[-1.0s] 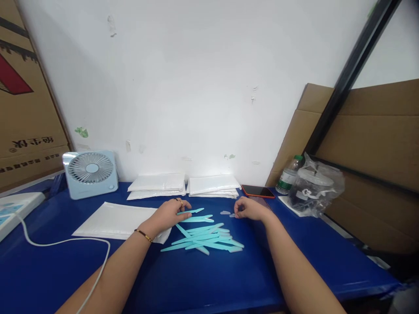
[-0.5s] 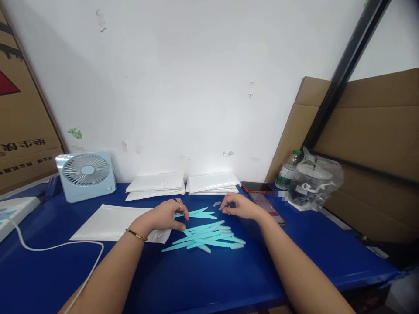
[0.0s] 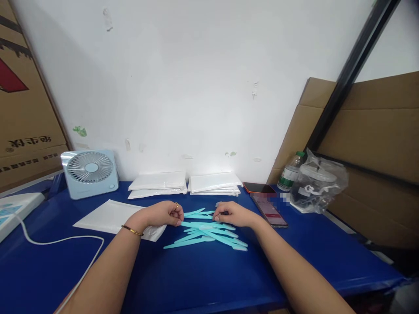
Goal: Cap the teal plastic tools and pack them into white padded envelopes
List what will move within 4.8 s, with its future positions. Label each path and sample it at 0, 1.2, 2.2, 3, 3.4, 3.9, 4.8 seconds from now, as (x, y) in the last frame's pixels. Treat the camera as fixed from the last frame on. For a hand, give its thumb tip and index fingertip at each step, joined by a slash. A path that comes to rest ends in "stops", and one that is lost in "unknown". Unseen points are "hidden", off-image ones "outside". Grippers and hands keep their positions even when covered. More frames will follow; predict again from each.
left hand: (183, 225)/(181, 224) (201, 214)/(199, 213) (195, 218)/(192, 221) (190, 214)/(187, 213) (199, 231)/(197, 232) (203, 235)/(199, 230) (205, 237)/(204, 234)
right hand: (217, 218)/(215, 219) (220, 222)/(221, 220) (222, 213)/(224, 213) (228, 211)/(229, 209) (224, 232)/(224, 228) (231, 225)/(230, 221) (228, 210)/(229, 212)

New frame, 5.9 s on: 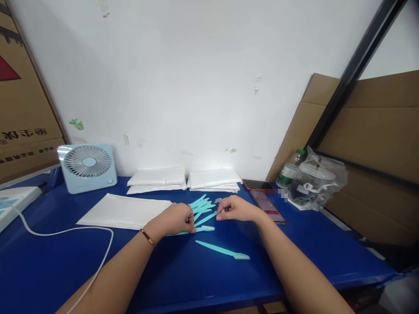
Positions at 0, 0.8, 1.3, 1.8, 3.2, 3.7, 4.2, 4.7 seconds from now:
teal plastic tool: (223, 250) (226, 242) (206, 209) (204, 196) (221, 188) (212, 207) stops
clear plastic cap: (242, 256) (241, 246) (218, 205) (231, 188) hidden hidden hidden hidden
left hand: (196, 232)/(192, 231) (211, 237)/(209, 239) (198, 212)/(194, 214) (194, 194)/(192, 199) (206, 222)/(210, 210) (215, 240)/(223, 225) (206, 220)/(202, 223) (207, 220)/(204, 224)
right hand: (218, 220)/(218, 218) (226, 199)/(225, 199) (225, 206)/(219, 201) (230, 186)/(227, 186) (230, 184)/(229, 187) (220, 199)/(218, 200) (234, 218)/(233, 216) (235, 208)/(233, 206)

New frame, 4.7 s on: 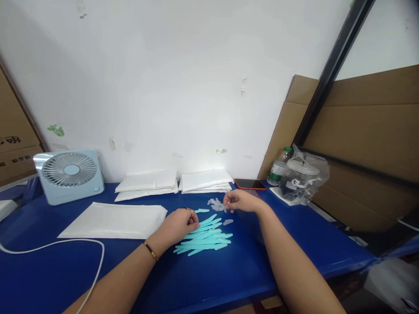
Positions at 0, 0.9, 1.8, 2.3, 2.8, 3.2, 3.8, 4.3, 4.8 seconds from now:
teal plastic tool: (206, 221) (202, 206) (192, 209) (193, 206) (193, 206) (193, 206) (193, 206) hidden hidden
teal plastic tool: hidden hidden hidden (202, 219) (199, 215) (201, 213) (198, 210) hidden hidden
clear plastic cap: (225, 207) (213, 203) hidden hidden hidden hidden hidden hidden hidden
clear plastic cap: (228, 222) (228, 222) (228, 222) (225, 218) (218, 210) (214, 212) hidden hidden hidden
left hand: (199, 223)/(196, 227) (195, 208)/(192, 215) (189, 209)/(188, 210) (190, 219)/(189, 226) (189, 213)/(188, 220) (191, 211)/(188, 218) (188, 208)/(187, 213) (183, 207)/(182, 213) (190, 218)/(188, 223)
right hand: (226, 208)/(225, 207) (212, 198)/(214, 201) (220, 212)/(221, 209) (232, 221)/(229, 219) (228, 214)/(221, 213) (225, 214)/(219, 213) (221, 209)/(218, 208) (218, 202)/(214, 203) (222, 213)/(219, 211)

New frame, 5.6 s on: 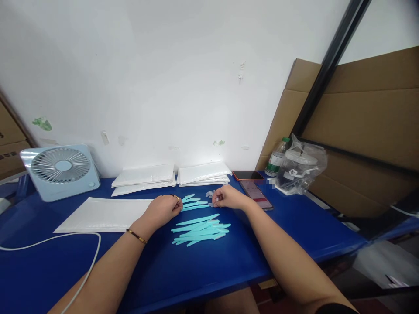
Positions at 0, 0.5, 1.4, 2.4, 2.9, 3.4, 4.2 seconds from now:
teal plastic tool: (198, 220) (198, 220) (195, 206) (196, 200) hidden hidden hidden
teal plastic tool: hidden hidden (195, 222) (195, 222) (195, 222) (197, 210) (196, 204)
clear plastic cap: hidden hidden (218, 194) (209, 193) hidden hidden hidden
clear plastic cap: hidden hidden hidden hidden (227, 198) (214, 204) hidden
left hand: (179, 207)/(177, 212) (184, 208)/(183, 207) (180, 213)/(182, 213) (184, 207)/(185, 207) (189, 211)/(188, 208) (189, 212)/(188, 214) (192, 210)/(190, 209)
right hand: (216, 207)/(215, 205) (218, 194)/(213, 195) (220, 196)/(220, 194) (211, 190)/(212, 192) (231, 202)/(232, 201) (219, 207)/(218, 205) (227, 188)/(226, 188)

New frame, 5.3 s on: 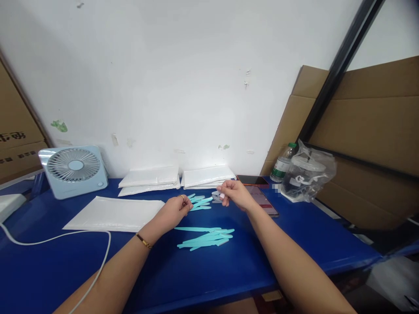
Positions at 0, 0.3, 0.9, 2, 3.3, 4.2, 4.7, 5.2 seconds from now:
teal plastic tool: (198, 229) (198, 229) (198, 229) (198, 195) hidden hidden hidden hidden
teal plastic tool: hidden hidden hidden hidden (211, 230) (201, 206) hidden hidden
teal plastic tool: hidden hidden hidden hidden hidden (200, 233) (207, 231) (195, 200)
left hand: (193, 204)/(190, 210) (193, 203)/(190, 208) (186, 200)/(186, 201) (190, 198)/(189, 208) (205, 229)/(201, 233) (195, 209)/(192, 213) (203, 233)/(202, 228) (195, 206)/(190, 212)
right hand: (218, 188)/(222, 193) (215, 188)/(219, 194) (222, 190)/(222, 193) (219, 191)/(216, 190) (218, 195)/(217, 194) (214, 206)/(216, 202) (219, 201)/(217, 200) (220, 196)/(218, 196)

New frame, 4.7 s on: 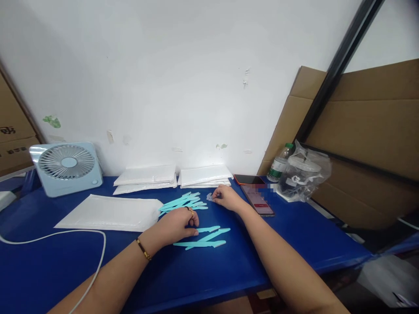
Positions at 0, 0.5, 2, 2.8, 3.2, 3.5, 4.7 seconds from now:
teal plastic tool: (203, 230) (191, 199) hidden hidden hidden hidden hidden
teal plastic tool: (208, 237) (208, 237) (210, 231) (196, 196) (192, 199) hidden hidden
teal plastic tool: (200, 244) (200, 244) (200, 244) (200, 244) (200, 244) (200, 244) (195, 211)
clear plastic cap: hidden hidden hidden hidden hidden (210, 199) (207, 209)
left hand: (199, 233)/(197, 227) (191, 205)/(186, 211) (198, 227)/(196, 229) (181, 195)/(181, 200) (180, 196)/(181, 200) (188, 208)/(187, 200) (190, 211)/(189, 218)
right hand: (215, 200)/(214, 199) (217, 195)/(214, 195) (217, 197)/(215, 198) (214, 194)/(213, 195) (209, 194)/(205, 193) (212, 199)/(208, 198) (208, 211)/(206, 209)

